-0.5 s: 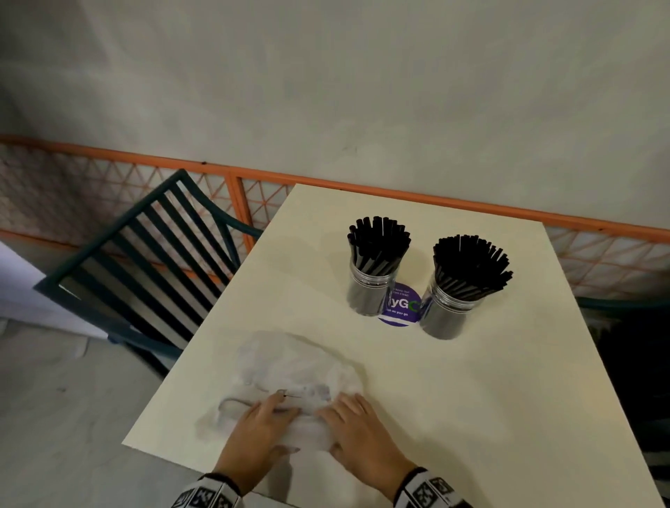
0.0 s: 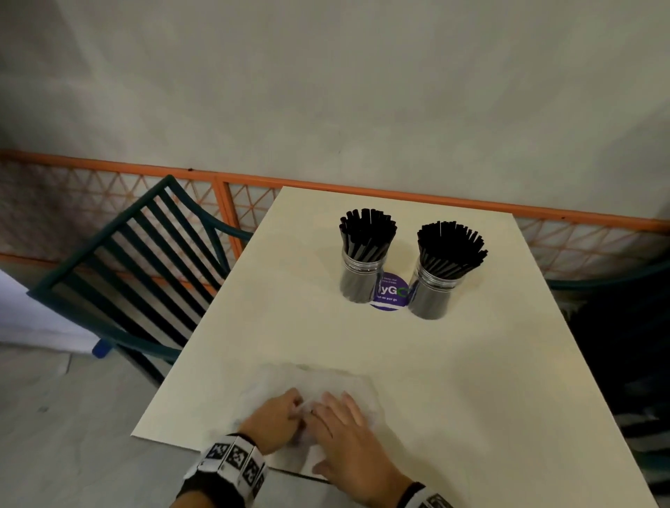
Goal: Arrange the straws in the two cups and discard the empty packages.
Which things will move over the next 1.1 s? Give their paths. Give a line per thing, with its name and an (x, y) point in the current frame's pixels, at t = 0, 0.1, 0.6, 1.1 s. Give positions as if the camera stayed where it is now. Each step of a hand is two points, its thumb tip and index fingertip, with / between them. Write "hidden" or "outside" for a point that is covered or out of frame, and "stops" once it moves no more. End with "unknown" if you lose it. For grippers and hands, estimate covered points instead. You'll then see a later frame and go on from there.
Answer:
empty translucent plastic straw packaging: (308, 408) (304, 409) (294, 433) (339, 452)
left hand: (303, 415)/(301, 414) (308, 418)/(301, 411) (274, 499)/(295, 428) (332, 442)/(352, 429)
right hand: (311, 497)/(309, 435) (312, 470)/(314, 450) (303, 430)/(307, 447) (350, 460)/(364, 437)

